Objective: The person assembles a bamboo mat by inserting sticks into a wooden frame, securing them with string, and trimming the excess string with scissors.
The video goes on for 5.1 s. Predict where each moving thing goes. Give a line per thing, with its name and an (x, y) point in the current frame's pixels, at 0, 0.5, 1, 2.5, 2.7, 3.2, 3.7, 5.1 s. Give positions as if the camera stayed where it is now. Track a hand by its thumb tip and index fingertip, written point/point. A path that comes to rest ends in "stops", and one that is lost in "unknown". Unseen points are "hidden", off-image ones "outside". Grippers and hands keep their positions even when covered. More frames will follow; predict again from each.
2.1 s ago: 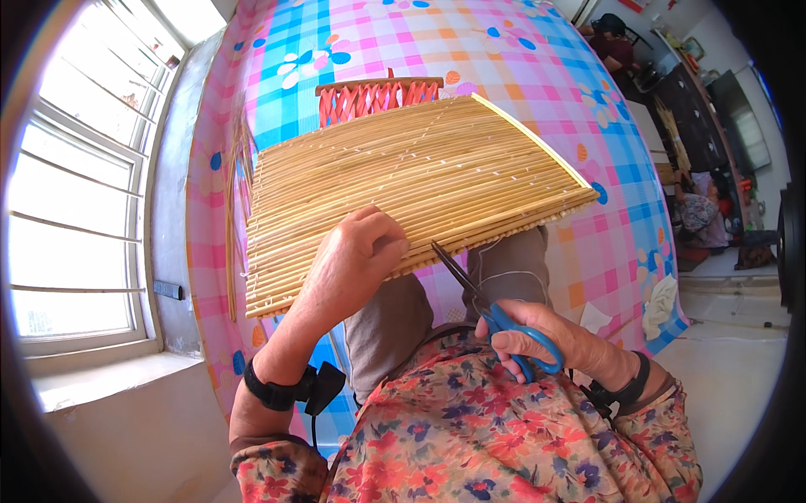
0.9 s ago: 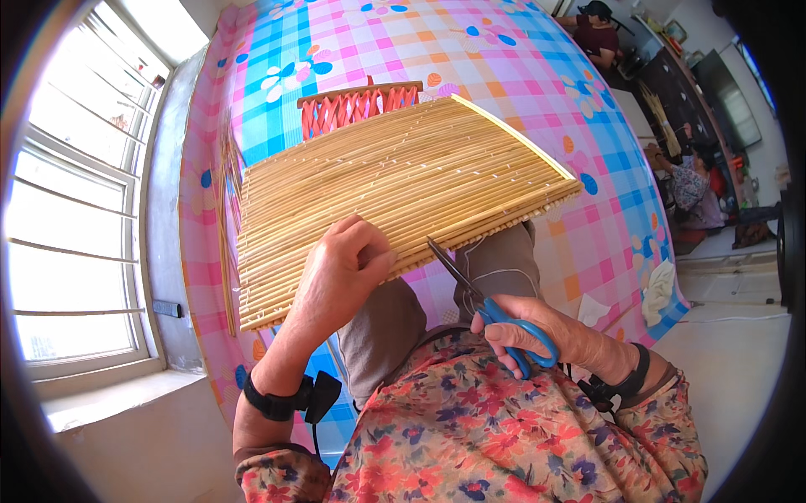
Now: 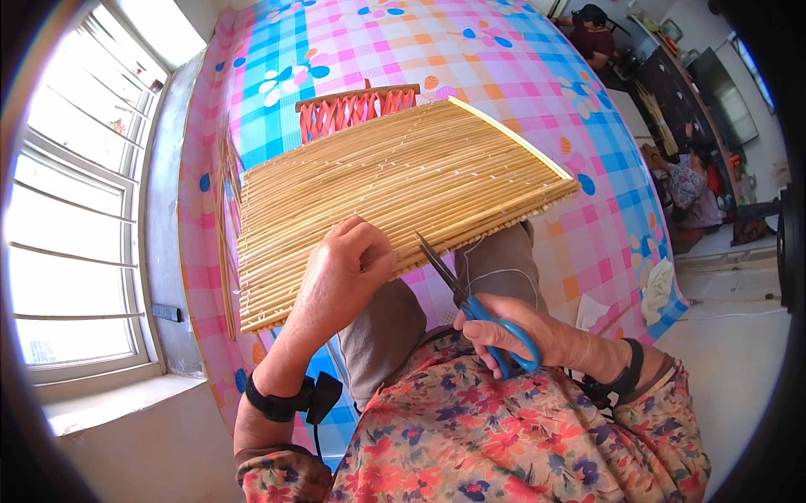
blue-handled scissors: (474, 306) (469, 300) (477, 299) (473, 298) (474, 297) (475, 294) (475, 294) (478, 285)

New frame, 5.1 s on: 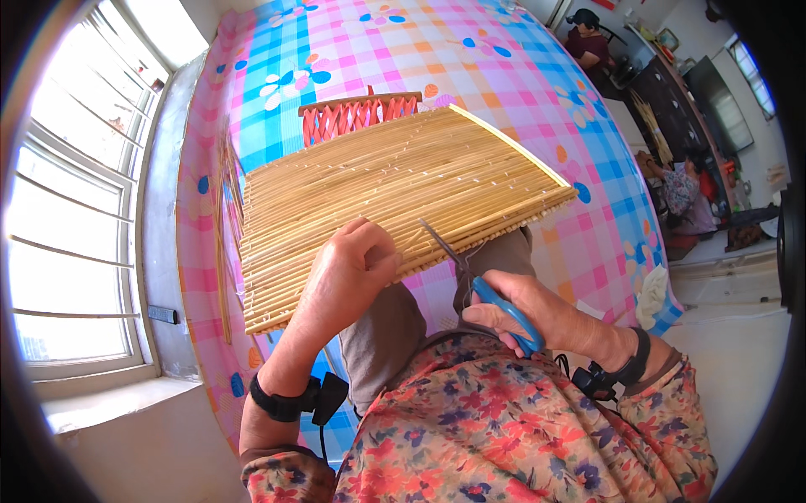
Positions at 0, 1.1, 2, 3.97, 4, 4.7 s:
blue-handled scissors: (481, 287) (574, 286) hidden (557, 314) (561, 306) (544, 234)
left hand: (391, 259)/(385, 258) (317, 404)/(317, 401) (377, 415)/(373, 412) (595, 280)/(616, 246) (581, 274)/(604, 242) (343, 292)/(341, 266)
right hand: (466, 317)/(483, 316) (561, 293)/(571, 289) (600, 277)/(599, 284) (545, 304)/(553, 307) (549, 303)/(556, 305) (575, 271)/(556, 221)

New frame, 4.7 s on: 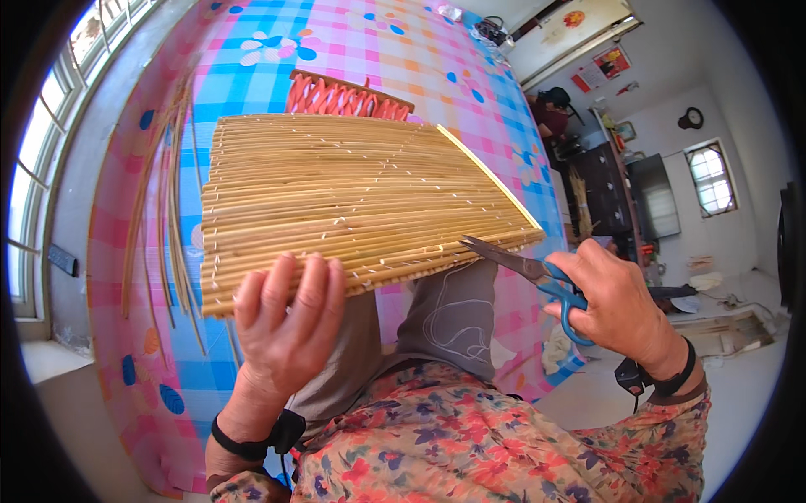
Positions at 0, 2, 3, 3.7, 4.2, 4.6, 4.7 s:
bamboo stick mat: (353, 195) hidden hidden (354, 210) (367, 202) (375, 201) (381, 199)
blue-handled scissors: (539, 274) (538, 277) (531, 277) (528, 274) (597, 255) (497, 334) (488, 328)
right hand: (558, 309)/(557, 265) (581, 296)/(565, 272) (568, 305)/(555, 270) (563, 286)/(553, 254) (577, 263)/(585, 255) (484, 329)/(490, 336) (473, 331)/(480, 337)

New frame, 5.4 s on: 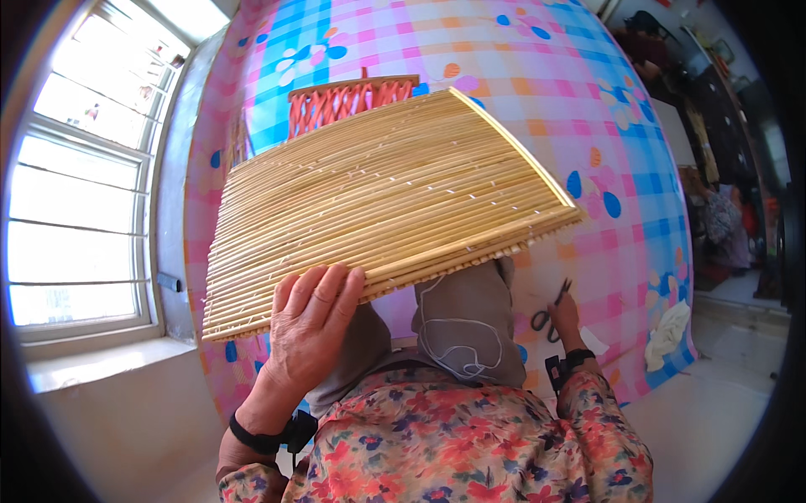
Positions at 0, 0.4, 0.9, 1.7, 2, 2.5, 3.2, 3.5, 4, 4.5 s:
bamboo stick mat: (384, 201) (372, 202) (353, 209) (371, 205) (371, 205) (371, 205) (376, 193) (374, 151) (389, 115) (367, 98)
white string with needle: (461, 345) (461, 342) (453, 366) (429, 355) (466, 394) (500, 420) (463, 351) (492, 373) (501, 323) hidden
left hand: (343, 311)/(356, 272) (351, 301)/(354, 268) (333, 319)/(320, 286) (328, 336)/(330, 335) (332, 374)/(337, 372) (395, 408)/(407, 400) (372, 260)/(399, 224) (316, 204)/(348, 130) (276, 116)/(307, 35) (281, 91)/(313, 18)
right hand: (546, 303)/(557, 299) (495, 324)/(502, 316) (515, 380)/(520, 377) (559, 354)/(559, 345) (613, 348)/(616, 344) (675, 341)/(674, 333) (511, 305)/(508, 291) (491, 253)/(491, 232) (468, 113)/(459, 73) (382, 57)/(394, 40)

